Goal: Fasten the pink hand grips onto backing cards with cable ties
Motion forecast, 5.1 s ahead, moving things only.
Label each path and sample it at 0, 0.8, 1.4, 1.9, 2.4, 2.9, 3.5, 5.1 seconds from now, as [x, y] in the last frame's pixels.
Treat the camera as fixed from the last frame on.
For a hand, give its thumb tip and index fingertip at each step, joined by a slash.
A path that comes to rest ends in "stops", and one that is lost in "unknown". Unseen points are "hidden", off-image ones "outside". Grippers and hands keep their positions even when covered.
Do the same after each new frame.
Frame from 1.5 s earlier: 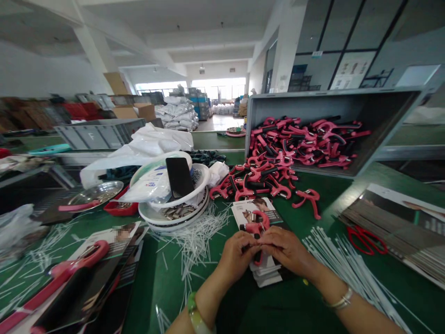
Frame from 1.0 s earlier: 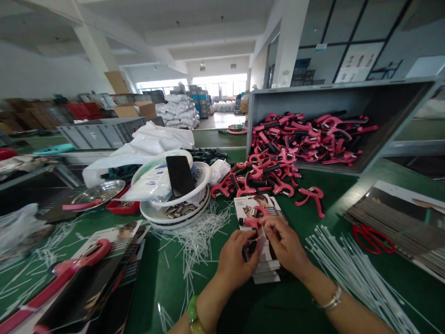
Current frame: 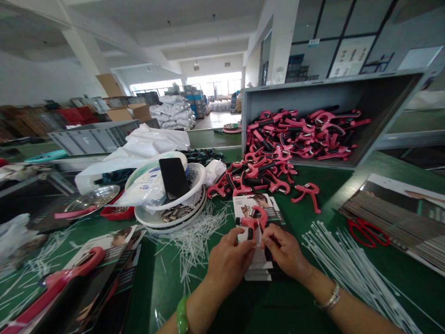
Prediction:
pink and black hand grip: [254, 223] [261, 226] [261, 225] [262, 225] [263, 225] [262, 227] [259, 226] [71, 259]
printed backing card: [258, 235] [267, 235] [268, 233] [267, 234] [268, 234] [267, 234] [267, 234] [71, 275]
red scissors: [364, 230] [363, 225] [294, 233] [289, 231] [286, 229] [294, 243] [279, 242] [368, 229]
white cable tie: [260, 232] hidden hidden hidden hidden hidden [252, 246] hidden
left hand: [249, 250]/[254, 244] [248, 262]/[259, 246] [261, 233]/[260, 240] [260, 232]/[259, 239] [261, 232]/[261, 239] [240, 224]/[235, 219] [253, 241]/[246, 243] unknown
right hand: [266, 236]/[266, 245] [364, 220]/[364, 224] [302, 235]/[284, 228] [299, 236]/[283, 226] [291, 231]/[277, 224] [289, 253]/[284, 239] [286, 263]/[276, 245] [323, 231]/[324, 234]

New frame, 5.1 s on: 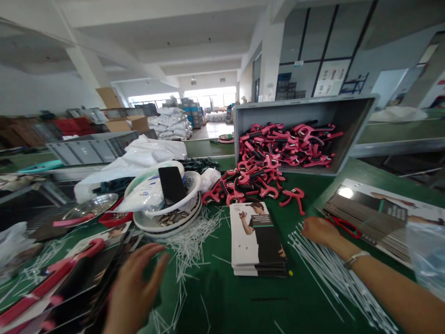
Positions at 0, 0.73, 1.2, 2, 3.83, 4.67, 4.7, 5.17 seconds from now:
printed backing card: [254, 233] [254, 233] [248, 230] [254, 233] [242, 227] [222, 232] [221, 232] [231, 228]
white cable tie: hidden [307, 222] [275, 244] [266, 223] [260, 208] [237, 216] [237, 216] [243, 212]
right hand: [304, 230]/[306, 233] [304, 210]/[308, 216] [273, 221]/[275, 227] [273, 222]/[271, 221] [246, 221]/[244, 225] [244, 222]/[233, 219] [244, 222]/[233, 218] [240, 218]/[233, 216]

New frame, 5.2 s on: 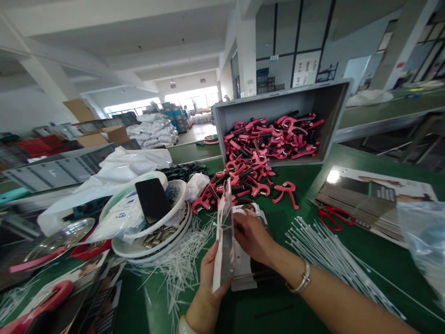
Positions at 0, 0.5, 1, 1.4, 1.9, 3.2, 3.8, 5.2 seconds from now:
printed backing card: [225, 237] [244, 234] [245, 233] [247, 237] [246, 236] [253, 242] [257, 255] [253, 251]
white cable tie: [233, 221] hidden hidden hidden hidden hidden hidden [252, 247]
left hand: [221, 240]/[224, 236] [230, 239]/[233, 228] [237, 240]/[235, 229] [238, 240]/[237, 233] [238, 240]/[235, 225] [243, 247]/[242, 232] [244, 255]/[245, 241] [239, 252]/[248, 243]
right hand: [230, 228]/[223, 227] [253, 203]/[247, 200] [244, 231]/[241, 230] [246, 227]/[245, 230] [252, 232]/[251, 230] [256, 237]/[246, 241] [260, 240]/[251, 250] [264, 222]/[260, 222]

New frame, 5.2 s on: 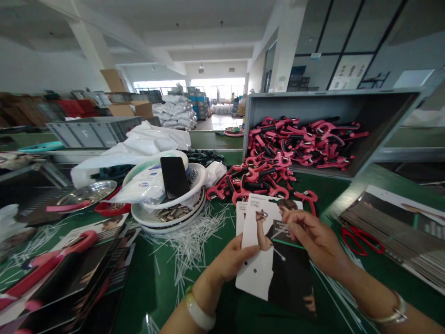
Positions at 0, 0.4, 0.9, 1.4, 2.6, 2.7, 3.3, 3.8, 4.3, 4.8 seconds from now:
printed backing card: [275, 252] [272, 247] [254, 233] [257, 236] [264, 235] [264, 234] [262, 233] [266, 236] [273, 238] [284, 227]
white cable tie: [275, 249] [271, 239] hidden hidden [262, 235] [263, 234] [262, 233] [265, 230] [269, 225] [274, 221]
white cable tie: hidden hidden hidden [319, 239] [275, 246] [275, 248] [272, 250] [268, 245] [269, 250] [274, 230]
left hand: [261, 249]/[268, 242] [259, 248]/[261, 238] [247, 230]/[240, 215] [246, 236]/[241, 222] [244, 238]/[244, 220] [243, 237]/[243, 220] [242, 235]/[241, 219] [249, 232]/[251, 234] [265, 251]/[267, 241] [258, 234]/[262, 223]
right hand: [293, 226]/[288, 226] [280, 255]/[269, 246] [313, 238]/[317, 243] [317, 241]/[317, 245] [298, 242]/[292, 237] [298, 246]/[289, 242] [294, 244]/[285, 244] [287, 246]/[275, 248] [277, 272]/[272, 253] [296, 247]/[290, 232]

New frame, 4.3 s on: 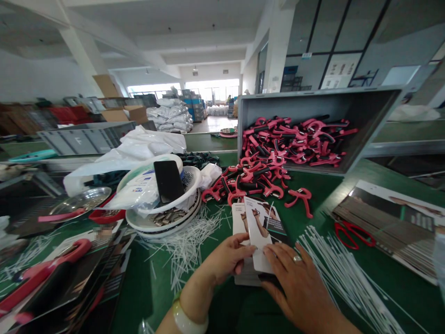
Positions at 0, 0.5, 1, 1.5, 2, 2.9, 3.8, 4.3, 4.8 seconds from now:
printed backing card: [266, 237] [275, 225] [279, 221] [277, 222] [275, 223] [260, 233] stops
pink and black hand grip: [300, 197] [300, 197] [300, 197] [300, 197] [300, 197] [300, 197] [302, 194] [263, 220] [257, 225]
white cable tie: [261, 249] [264, 229] [283, 230] [282, 236] [282, 237] [245, 236] hidden hidden hidden
left hand: [257, 249]/[260, 240] [248, 233]/[253, 222] [279, 228]/[279, 237] [273, 223]/[276, 231] [278, 227]/[278, 235] [244, 229]/[243, 235] [241, 243]/[237, 225] [249, 253]/[240, 226] [241, 243]/[230, 219]
right hand: [270, 270]/[264, 251] [286, 243]/[281, 229] [296, 241]/[289, 230] [297, 241]/[290, 234] [297, 242]/[289, 234] [260, 256]/[256, 245] [302, 201]/[302, 197] [268, 223]/[263, 215] [262, 234]/[259, 232]

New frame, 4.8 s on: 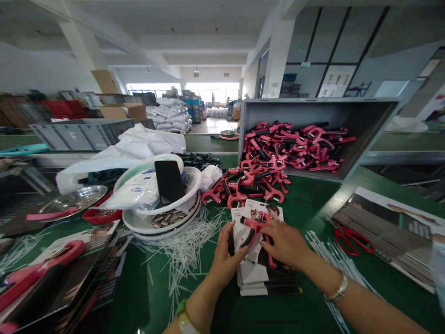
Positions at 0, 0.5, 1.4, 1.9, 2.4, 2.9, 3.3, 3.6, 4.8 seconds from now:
printed backing card: [264, 241] [275, 248] stops
left hand: [244, 247]/[233, 222] [236, 210]/[246, 212] [257, 222]/[264, 220] [256, 221]/[264, 222] [264, 222]/[265, 222] [264, 219]/[265, 221] [262, 232]/[262, 224] [257, 230]/[260, 222] [260, 227]/[263, 226]
right hand: [266, 238]/[262, 236] [265, 228]/[263, 232] [263, 224]/[263, 230] [262, 224]/[265, 233] [262, 226]/[268, 232] [265, 225]/[258, 225] [267, 219]/[263, 223] [268, 233]/[263, 239] [272, 230]/[272, 239]

